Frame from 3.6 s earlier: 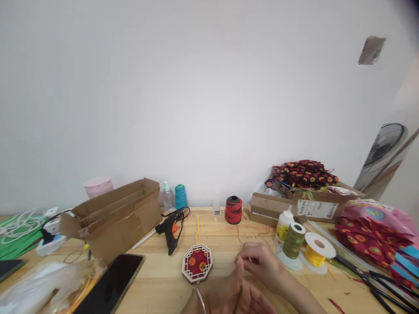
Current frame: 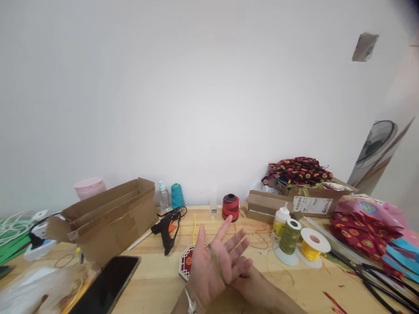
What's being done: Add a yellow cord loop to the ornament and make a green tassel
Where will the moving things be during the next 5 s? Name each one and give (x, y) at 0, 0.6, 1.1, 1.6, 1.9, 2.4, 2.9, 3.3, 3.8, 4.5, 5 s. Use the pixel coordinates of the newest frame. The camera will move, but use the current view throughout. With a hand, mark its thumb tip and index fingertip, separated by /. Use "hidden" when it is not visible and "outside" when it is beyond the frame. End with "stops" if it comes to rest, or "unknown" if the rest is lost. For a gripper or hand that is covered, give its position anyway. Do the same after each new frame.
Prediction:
green thread bundle: (217, 264) (210, 253) (216, 252) (223, 258) stops
left hand: (204, 226)/(231, 217) (197, 222)/(217, 210) (237, 261)/(247, 231) (238, 259)/(252, 241) (239, 258)/(251, 245) (233, 253)/(246, 245) (238, 265)/(247, 236) (241, 276)/(245, 230) (224, 237)/(229, 217) (230, 245)/(228, 219) (229, 245)/(229, 218)
right hand: (223, 272)/(217, 276) (230, 271)/(230, 287) (241, 255)/(233, 258) (252, 246)/(248, 248) (238, 258)/(240, 266) (255, 243)/(256, 250) (236, 260)/(235, 266) (236, 260)/(234, 268) (229, 269)/(230, 274) (229, 264)/(232, 267) (231, 258)/(234, 265)

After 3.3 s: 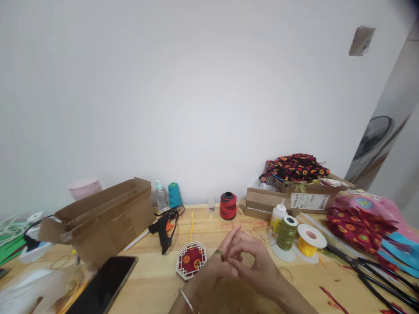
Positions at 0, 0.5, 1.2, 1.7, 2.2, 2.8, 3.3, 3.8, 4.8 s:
green thread bundle: (220, 254) (215, 255) (218, 255) (217, 254) (217, 265) (239, 278) (249, 297) (226, 276) (202, 246)
left hand: (237, 273)/(241, 228) (220, 235)/(226, 215) (226, 243)/(225, 217) (225, 243)/(225, 216) (229, 278)/(258, 255) (248, 308)/outside outside (218, 237)/(256, 286) (195, 216)/(208, 210)
right hand: (232, 258)/(230, 265) (225, 267)/(226, 271) (225, 262)/(228, 265) (227, 256)/(230, 263) (250, 238)/(247, 273) (266, 226)/(258, 225) (244, 231)/(240, 234) (240, 259)/(236, 274) (226, 280)/(229, 291)

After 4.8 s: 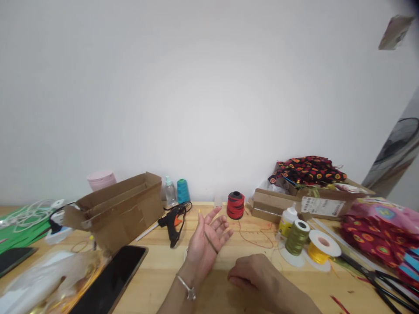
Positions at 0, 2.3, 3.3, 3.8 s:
green thread bundle: (211, 242) (240, 296) (216, 251) (217, 251)
right hand: (234, 278)/(236, 290) (242, 260)/(245, 264) (232, 265)/(233, 267) (239, 261)/(243, 270)

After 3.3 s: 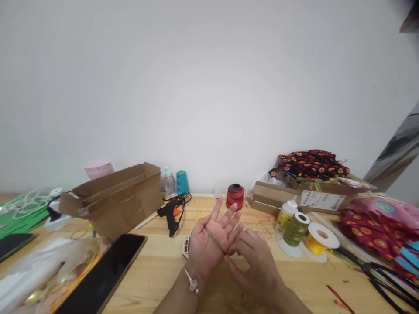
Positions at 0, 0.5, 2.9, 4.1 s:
green thread bundle: (215, 241) (216, 241) (226, 279) (223, 250)
right hand: (230, 254)/(231, 257) (237, 251)/(240, 259) (356, 159)/(357, 166) (217, 225)/(222, 227)

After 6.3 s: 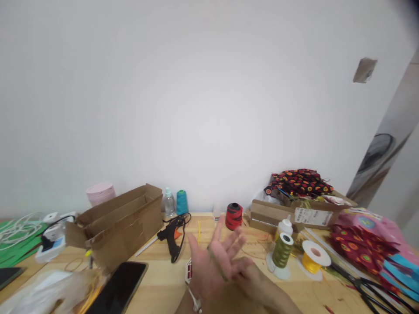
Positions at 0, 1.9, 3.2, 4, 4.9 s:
green thread bundle: (217, 265) (210, 255) (224, 294) (213, 253) (242, 294)
left hand: (196, 234)/(227, 220) (189, 228)/(218, 214) (232, 262)/(255, 286) (201, 225)/(217, 216) (229, 249)/(269, 297)

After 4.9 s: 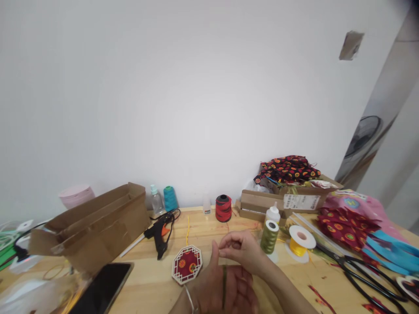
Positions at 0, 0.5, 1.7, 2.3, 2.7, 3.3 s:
green thread bundle: (225, 286) (203, 262) (205, 260) (212, 262) (224, 279) (204, 262)
left hand: (213, 242)/(251, 287) (186, 232)/(212, 227) (189, 230)/(211, 231) (204, 226)/(226, 238) (214, 236)/(245, 270) (188, 229)/(213, 224)

